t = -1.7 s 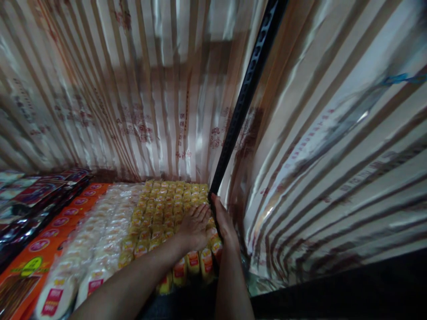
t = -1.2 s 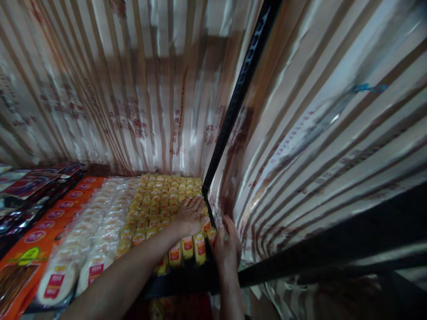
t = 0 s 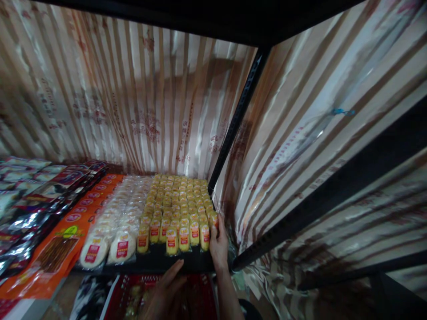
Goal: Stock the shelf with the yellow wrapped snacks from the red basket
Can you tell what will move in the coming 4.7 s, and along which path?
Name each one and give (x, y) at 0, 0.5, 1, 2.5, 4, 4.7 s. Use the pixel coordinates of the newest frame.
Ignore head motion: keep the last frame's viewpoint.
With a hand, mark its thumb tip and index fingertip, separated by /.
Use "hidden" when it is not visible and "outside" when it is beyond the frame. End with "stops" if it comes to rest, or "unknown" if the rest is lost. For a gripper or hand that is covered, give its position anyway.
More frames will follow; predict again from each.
yellow wrapped snack: (213, 221) (215, 224) (215, 226) (216, 226) (216, 230) (216, 230)
left hand: (172, 290)/(186, 281) (175, 292)/(189, 282) (167, 312)/(179, 296) outside/(171, 315) (165, 257)/(169, 242) (170, 251)/(171, 231)
right hand: (214, 226)/(218, 215) (215, 228)/(220, 217) (213, 239)/(216, 225) (205, 236)/(212, 224) (186, 249)/(186, 239) (180, 255)/(180, 246)

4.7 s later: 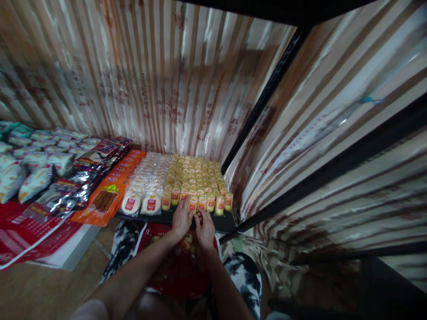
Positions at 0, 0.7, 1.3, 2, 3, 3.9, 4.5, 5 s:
yellow wrapped snack: (192, 204) (191, 207) (218, 174) (231, 162) (229, 165) (229, 170) (229, 170) hidden
yellow wrapped snack: (228, 202) (228, 202) hidden hidden hidden (232, 197) (233, 197) (234, 174)
left hand: (190, 211)/(191, 198) (189, 211)/(188, 204) (214, 178)/(218, 168) (228, 166)/(233, 160) (228, 168)/(229, 168) (233, 193)/(232, 191) (230, 198)/(231, 195) (228, 173)/(231, 169)
right hand: (198, 215)/(197, 210) (197, 217)/(196, 213) (223, 185)/(220, 179) (230, 190)/(231, 185) (226, 190)/(229, 186) (244, 193)/(244, 190) (245, 193)/(245, 191) (239, 192)/(237, 188)

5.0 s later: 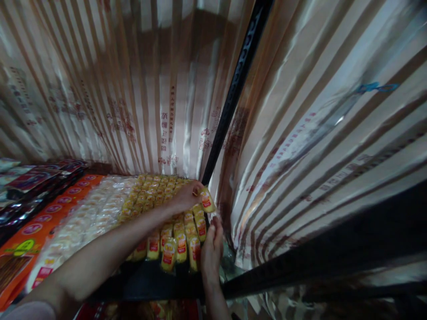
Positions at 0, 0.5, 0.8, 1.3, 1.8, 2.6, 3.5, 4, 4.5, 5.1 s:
yellow wrapped snack: (207, 201) (206, 192) (205, 194) (204, 196) (203, 196) (201, 197) (201, 197) hidden hidden hidden
yellow wrapped snack: (195, 254) (195, 254) (195, 254) (195, 254) (195, 254) (197, 248) (194, 234) (203, 194) stops
left hand: (200, 198)/(204, 192) (202, 192)/(208, 187) (201, 194)/(207, 191) (202, 193)/(207, 194) (201, 193)/(204, 191) (191, 243)/(200, 240) (195, 225)/(196, 221) (202, 187)/(202, 186) (210, 192)/(210, 190) (208, 196)/(208, 193)
right hand: (215, 228)/(216, 218) (205, 226)/(203, 218) (205, 226)/(203, 217) (205, 226)/(203, 217) (207, 225)/(207, 217) (196, 246)/(198, 233) (190, 240)/(203, 223) (196, 233)/(204, 218) stops

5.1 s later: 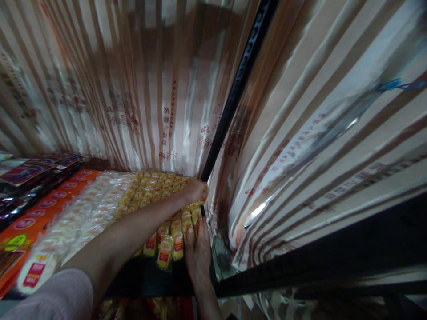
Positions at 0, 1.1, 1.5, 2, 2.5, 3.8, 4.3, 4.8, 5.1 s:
yellow wrapped snack: (204, 193) (202, 204) (203, 202) (201, 200) (201, 200) (201, 200) hidden hidden hidden
yellow wrapped snack: (103, 255) (103, 255) (103, 255) (103, 255) hidden (185, 213) (207, 203) (206, 205) (206, 207)
left hand: (206, 194)/(206, 191) (203, 196)/(206, 195) (203, 196)/(207, 194) (125, 270)/(137, 256) (96, 258)/(104, 237) (178, 209)/(178, 197) (205, 203)/(209, 197) (203, 206)/(208, 204) (203, 205)/(206, 206)
right hand: (192, 231)/(199, 218) (193, 231)/(199, 219) (196, 231)/(201, 218) (166, 249)/(164, 238) (108, 292)/(103, 270) (196, 233)/(201, 221) (191, 234)/(198, 222) stops

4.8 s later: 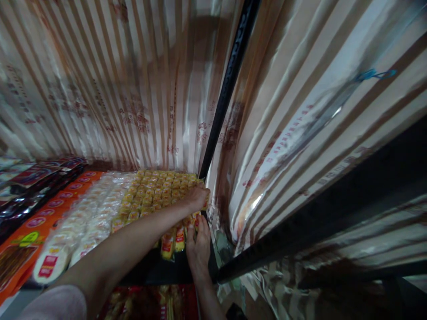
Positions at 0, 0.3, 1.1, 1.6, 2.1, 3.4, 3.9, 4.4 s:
yellow wrapped snack: (167, 245) (167, 245) (167, 245) (167, 244) (166, 243) (205, 206) (205, 207) hidden
left hand: (202, 200)/(208, 199) (203, 199)/(206, 200) (204, 197)/(207, 194) (169, 236)/(173, 225) (163, 242)/(167, 227) (205, 204)/(208, 199) (205, 205)/(208, 200) (205, 204)/(208, 203)
right hand: (192, 226)/(198, 216) (192, 226)/(198, 216) (195, 225)/(198, 216) (184, 236)/(182, 231) (176, 243)/(170, 238) (185, 230)/(195, 219) (187, 230)/(194, 218) (188, 232)/(194, 221)

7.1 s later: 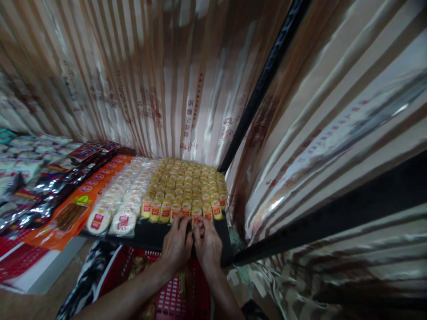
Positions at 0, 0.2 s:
yellow wrapped snack: (197, 221) (186, 213)
left hand: (187, 234)/(190, 220) (175, 228)/(174, 210)
right hand: (198, 225)/(197, 220) (188, 226)/(184, 219)

